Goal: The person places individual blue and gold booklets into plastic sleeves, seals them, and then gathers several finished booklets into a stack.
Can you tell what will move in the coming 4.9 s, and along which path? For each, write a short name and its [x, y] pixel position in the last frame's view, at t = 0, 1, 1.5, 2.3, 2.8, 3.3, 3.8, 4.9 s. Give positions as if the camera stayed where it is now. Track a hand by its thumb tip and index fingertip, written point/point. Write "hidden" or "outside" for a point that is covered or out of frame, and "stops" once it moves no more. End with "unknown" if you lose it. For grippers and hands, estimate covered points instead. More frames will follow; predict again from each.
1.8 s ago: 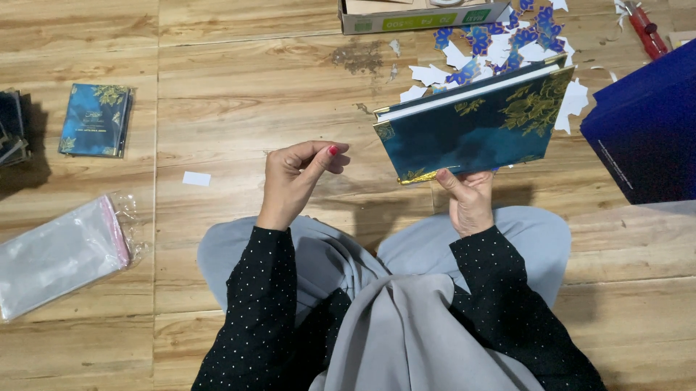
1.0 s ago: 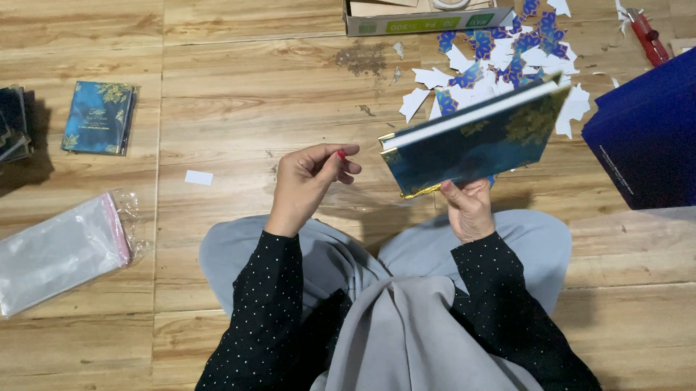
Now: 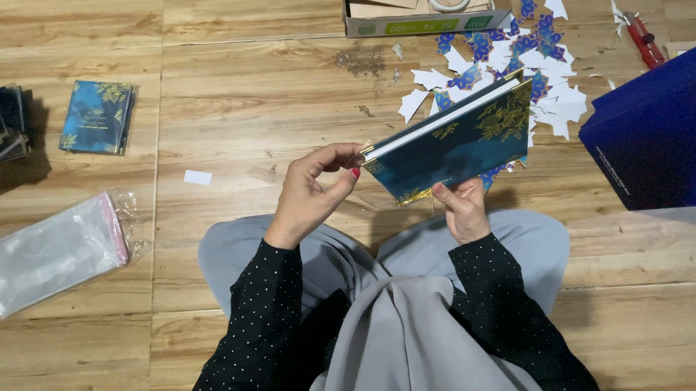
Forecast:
blue and gold booklet: [450, 139] [427, 139] [430, 142] [428, 143] [436, 142] [440, 140] [439, 139] [436, 146]
left hand: [358, 171]/[366, 150] [361, 166]/[346, 142] [371, 173]/[358, 149] [358, 174]/[357, 140] [345, 155]/[345, 154] [342, 152]/[352, 151] [372, 180]/[359, 145] [368, 178]/[364, 157]
right hand: [430, 187]/[442, 169] [420, 187]/[427, 163] [421, 189]/[428, 170] [424, 189]/[433, 165] [430, 191]/[437, 170] [431, 188]/[439, 168] [432, 187]/[439, 165] [426, 194]/[434, 172]

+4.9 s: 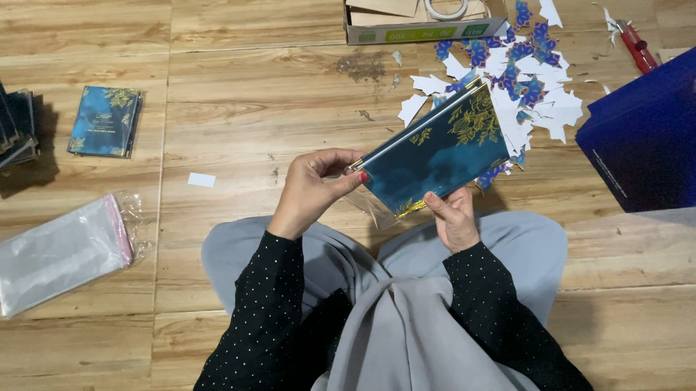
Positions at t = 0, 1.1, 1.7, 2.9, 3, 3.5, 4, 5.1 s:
blue and gold booklet: [433, 150] [437, 159] [429, 156] [455, 143] [454, 141] [400, 139] [401, 150] [400, 172]
clear plastic sleeve: [348, 204] [357, 215] [351, 217] [374, 215] [377, 218] [383, 215] [387, 210] [400, 271]
left hand: [366, 180]/[363, 159] [360, 155]/[359, 162] [367, 156]/[367, 158] [385, 196]/[379, 159] [391, 195]/[387, 157] [350, 179]/[344, 157] [349, 164]/[345, 146] [313, 161]/[371, 172]
right hand: [424, 197]/[432, 175] [430, 202]/[439, 183] [423, 204]/[430, 185] [444, 198]/[457, 179] [444, 197]/[456, 181] [423, 196]/[424, 181] [414, 193]/[422, 175] [427, 156]/[432, 153]

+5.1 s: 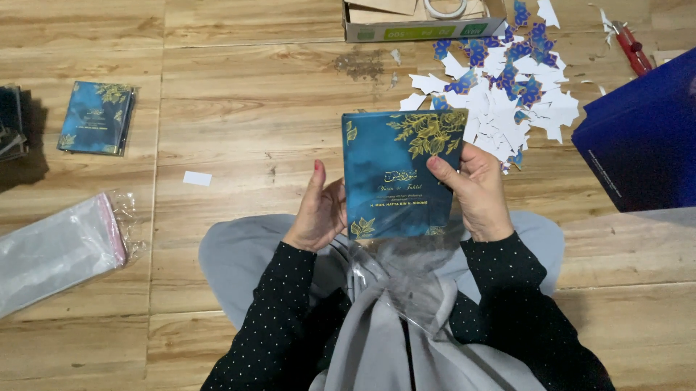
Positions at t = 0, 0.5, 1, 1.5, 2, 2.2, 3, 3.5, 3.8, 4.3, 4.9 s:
blue and gold booklet: [400, 173] [383, 169] [382, 168] [385, 174] [382, 172] [383, 174] [377, 169] [378, 170] [385, 173] [392, 174] [396, 163]
clear plastic sleeve: [400, 272] [400, 265] [397, 265] [400, 268] [394, 267] [393, 269] [388, 263] [390, 263] [396, 262] [392, 258] [398, 255]
left hand: [314, 161]/[370, 173] [337, 162]/[362, 163] [338, 164]/[360, 162] [334, 163]/[359, 165] [334, 164]/[356, 162] [335, 164]/[359, 162] [322, 160]/[348, 161] [324, 162]/[348, 161] [326, 166]/[353, 162] [348, 176]/[367, 164] [337, 169]/[353, 146]
right hand: [428, 157]/[432, 154] [372, 198]/[364, 188] [360, 203]/[367, 202] [417, 175]/[413, 162] [410, 205]/[414, 201] [420, 199]/[426, 198] [431, 194]/[433, 197] [444, 171]/[449, 151] [439, 190]/[426, 179] [395, 202]/[403, 197] [435, 197]/[517, 135]

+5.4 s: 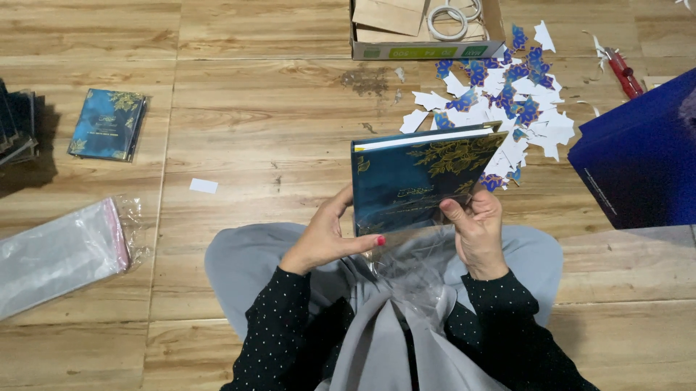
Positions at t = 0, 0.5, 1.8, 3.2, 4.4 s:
blue and gold booklet: [419, 179] [425, 167] [401, 100] [356, 149] [374, 167]
clear plastic sleeve: [411, 255] [413, 246] [390, 169] [370, 207] [384, 212]
left hand: [381, 244]/[379, 193] [389, 217]/[385, 200] [359, 143]/[353, 124] [312, 150]/[327, 142] [351, 170]/[351, 162]
right hand: [442, 203]/[451, 192] [446, 196]/[461, 176] [378, 144]/[388, 141] [399, 167]/[403, 142] [374, 194]/[385, 164]

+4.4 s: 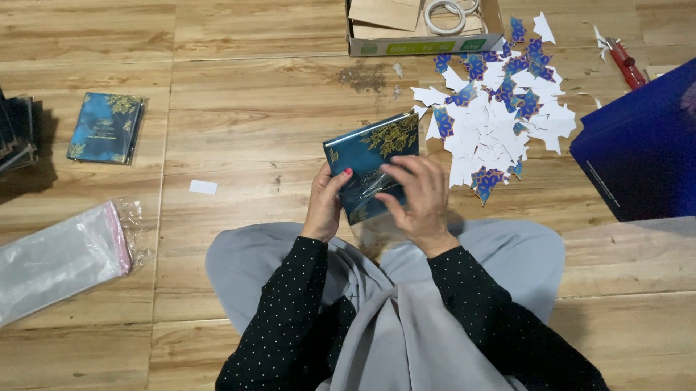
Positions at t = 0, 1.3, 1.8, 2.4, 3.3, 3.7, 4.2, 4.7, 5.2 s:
blue and gold booklet: [373, 166] [379, 172] [382, 178] [380, 179] [390, 179] [387, 185] [388, 190] [386, 192] [382, 204]
clear plastic sleeve: [383, 212] [383, 216] [384, 217] [380, 213] [389, 196] [387, 202] [388, 195] stops
left hand: [349, 169]/[350, 161] [357, 173]/[357, 159] [361, 178]/[363, 165] [353, 176]/[355, 158] [367, 199]/[362, 191] [370, 192]/[364, 186] [373, 196]/[367, 181] [377, 193]/[371, 173] [366, 183]/[368, 176]
right hand: [373, 195]/[383, 164] [362, 190]/[371, 189] [364, 194]/[368, 196] [425, 168]/[440, 141] [416, 186]/[419, 182] [415, 185]/[422, 182] [417, 184]/[423, 169] [422, 178]/[424, 164] [419, 177]/[426, 159]

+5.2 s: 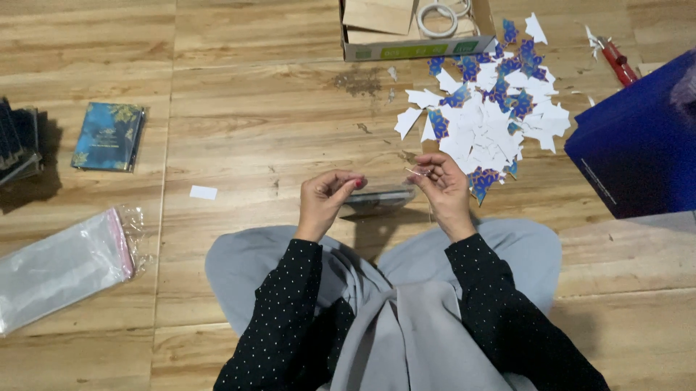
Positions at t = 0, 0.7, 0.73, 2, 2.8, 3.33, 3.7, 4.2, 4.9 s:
blue and gold booklet: [376, 202] [354, 134] [354, 127] [353, 162] [359, 163] stops
clear plastic sleeve: [380, 192] [362, 118] [361, 114] [357, 175] [362, 175] stops
left hand: [360, 182]/[362, 175] [334, 103]/[337, 97] [334, 105]/[337, 99] [356, 219]/[349, 219] [361, 215]/[348, 191] [389, 219]/[389, 217] [379, 226]/[383, 216] [367, 230]/[366, 203] [374, 235]/[365, 203]
right hand: [413, 175]/[420, 157] [404, 98]/[407, 94] [402, 101]/[407, 98] [402, 211]/[403, 208] [412, 210]/[413, 196] [415, 211]/[413, 201] [410, 219]/[412, 213] [391, 229]/[389, 223] [395, 222]/[397, 223]

